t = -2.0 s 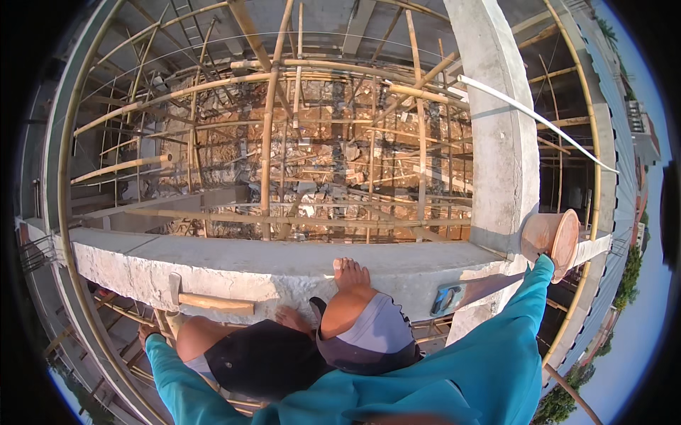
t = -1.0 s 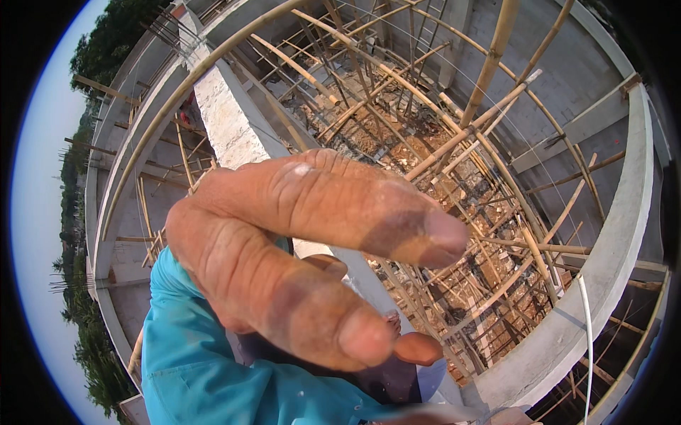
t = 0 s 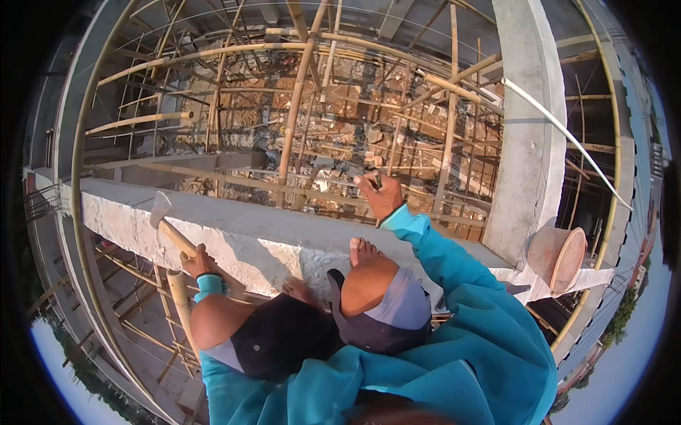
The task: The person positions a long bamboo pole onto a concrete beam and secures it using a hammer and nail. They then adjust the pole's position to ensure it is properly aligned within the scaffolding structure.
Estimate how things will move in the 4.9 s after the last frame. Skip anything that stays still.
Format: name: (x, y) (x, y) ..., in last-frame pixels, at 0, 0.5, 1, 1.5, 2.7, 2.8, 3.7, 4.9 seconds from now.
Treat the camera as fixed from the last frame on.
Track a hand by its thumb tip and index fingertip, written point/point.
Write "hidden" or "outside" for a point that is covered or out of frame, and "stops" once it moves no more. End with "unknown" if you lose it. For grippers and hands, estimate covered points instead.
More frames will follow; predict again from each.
long bamboo pole: (77, 186) (77, 186) (77, 186) (77, 186) (77, 186) (77, 186) (77, 186) (61, 223)
wooden-handled hatchet hammer: (179, 239) (374, 142) (452, 295) hidden hidden hidden hidden hidden
left hand: (202, 244)/(196, 248) (355, 190)/(349, 161) (292, 157)/(291, 145) (220, 150)/(215, 133) (188, 211)/(186, 195) (179, 210)/(176, 196) (116, 205)/(112, 207) (114, 204)/(113, 206)
right hand: (358, 182)/(364, 182) (347, 151)/(365, 152) (472, 280)/(469, 292) (453, 287)/(456, 298) (458, 161)/(465, 152) (447, 158)/(453, 148) (145, 98)/(152, 93) (85, 164)/(75, 168)

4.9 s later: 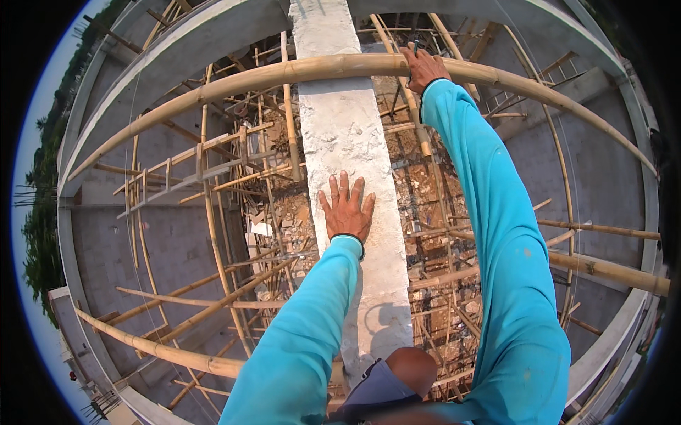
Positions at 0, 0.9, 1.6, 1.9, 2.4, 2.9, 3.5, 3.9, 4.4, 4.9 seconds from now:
long bamboo pole: (332, 67) (336, 119) (390, 186) (397, 208) (397, 263) (415, 297) (417, 324) (419, 368) (391, 379) (396, 373)
left hand: (372, 197)/(360, 178) (372, 196)/(359, 180) (369, 200)/(357, 174) (361, 212)/(352, 179) (358, 263)/(343, 234) (356, 285)/(356, 258) (342, 314)/(338, 290) (351, 365)/(353, 345) (357, 364)/(355, 341) (353, 350)/(341, 331)
right hand: (414, 82)/(403, 50) (418, 123)/(414, 107) (406, 167)/(409, 161) (407, 186)/(410, 168) (415, 238)/(420, 221) (455, 260)/(476, 257) (504, 263)/(488, 260) (509, 320)/(495, 312) (504, 310)/(497, 304) (504, 305)/(494, 298)

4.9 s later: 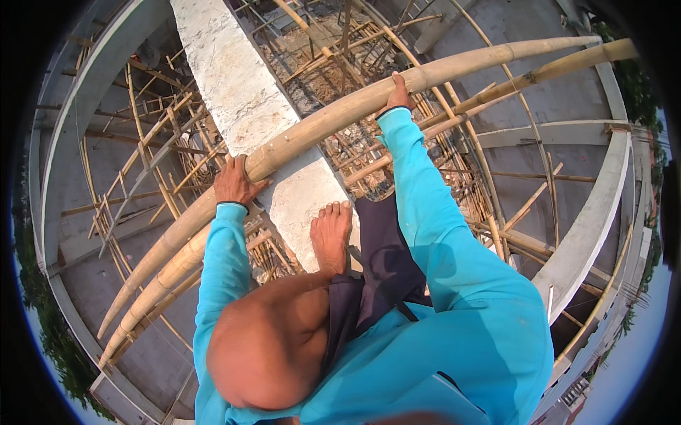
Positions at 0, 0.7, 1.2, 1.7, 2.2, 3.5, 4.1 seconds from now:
long bamboo pole: (283, 148) (300, 142) (297, 146) (287, 146) (291, 152) (276, 161) (303, 139)
left hand: (267, 183)/(243, 159) (261, 187)/(244, 167) (262, 189)/(245, 169) (230, 211)/(211, 188) (207, 235)/(193, 210) (200, 232)/(195, 205) (289, 166)/(270, 147)
right hand: (395, 71)/(395, 84) (393, 79)/(389, 96) (420, 69)/(412, 78) (385, 79)/(374, 84) (354, 103)/(346, 107) (348, 102)/(347, 110) (339, 113)/(347, 121)

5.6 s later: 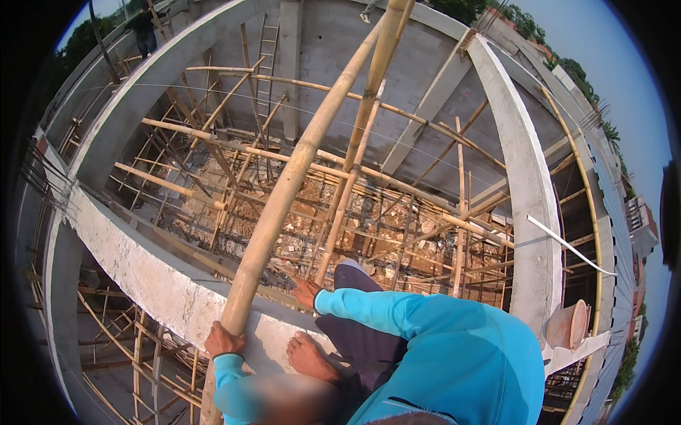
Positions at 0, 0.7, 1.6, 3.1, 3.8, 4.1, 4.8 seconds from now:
long bamboo pole: (243, 292) (239, 303) (239, 311) (244, 309) (240, 307) (241, 305) (241, 311)
long dark nail: hidden (284, 281) (282, 282) (293, 266) (284, 292) (275, 296) hidden
right hand: (293, 294)/(289, 283) (291, 288)/(288, 282) (285, 273)/(282, 273) (294, 247)/(284, 260) (281, 300)/(280, 291) (281, 301)/(276, 297) (254, 299)/(246, 293)

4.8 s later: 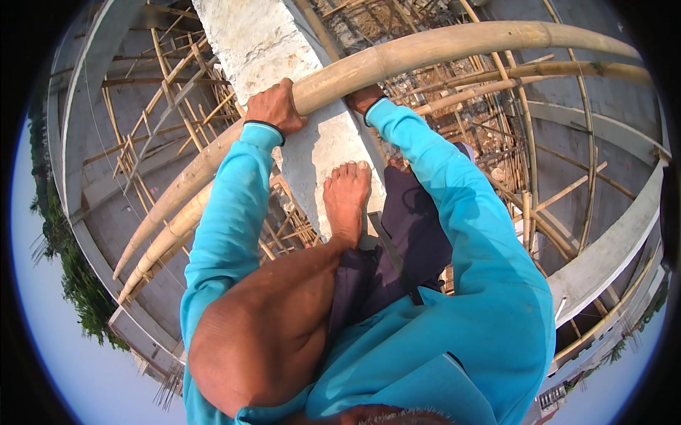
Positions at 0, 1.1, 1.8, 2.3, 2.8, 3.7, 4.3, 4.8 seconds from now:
long bamboo pole: (318, 89) (320, 92) (317, 91) (320, 91) (321, 85) (301, 68) (291, 61) (292, 54)
left hand: (300, 116)/(285, 94) (301, 120)/(289, 95) (300, 118)/(285, 94) (302, 119)/(288, 96) (299, 116)/(286, 92) (272, 111)/(274, 91) (269, 95)/(257, 72) (273, 93)/(249, 65)
right hand: (340, 86)/(337, 75) (346, 95)/(339, 84) (345, 90)/(339, 76) (375, 111)/(377, 106) (452, 49)/(438, 44) (420, 0)/(418, 8) outside outside/(422, 5)

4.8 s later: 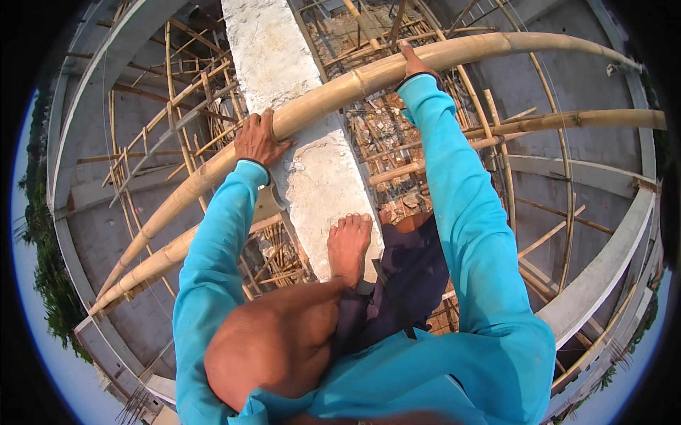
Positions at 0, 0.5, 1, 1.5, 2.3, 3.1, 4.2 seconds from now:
long bamboo pole: (306, 109) (293, 107) (282, 110) (286, 77) (309, 57) (319, 51) (287, 89)
wooden-handled hatchet hammer: hidden hidden hidden hidden (381, 382) (399, 389) (411, 375)
left hand: (287, 143)/(270, 113) (271, 142)/(256, 116) (247, 156)/(237, 134) (235, 147)/(227, 127) (272, 125)/(263, 106) (285, 114)/(277, 94) (252, 127)/(235, 106)
right hand: (395, 47)/(420, 71) (398, 44)/(404, 60) (380, 65)/(378, 75) (298, 185)/(300, 180) (407, 389)/(401, 395) (395, 380)/(390, 391) (421, 382)/(427, 386)

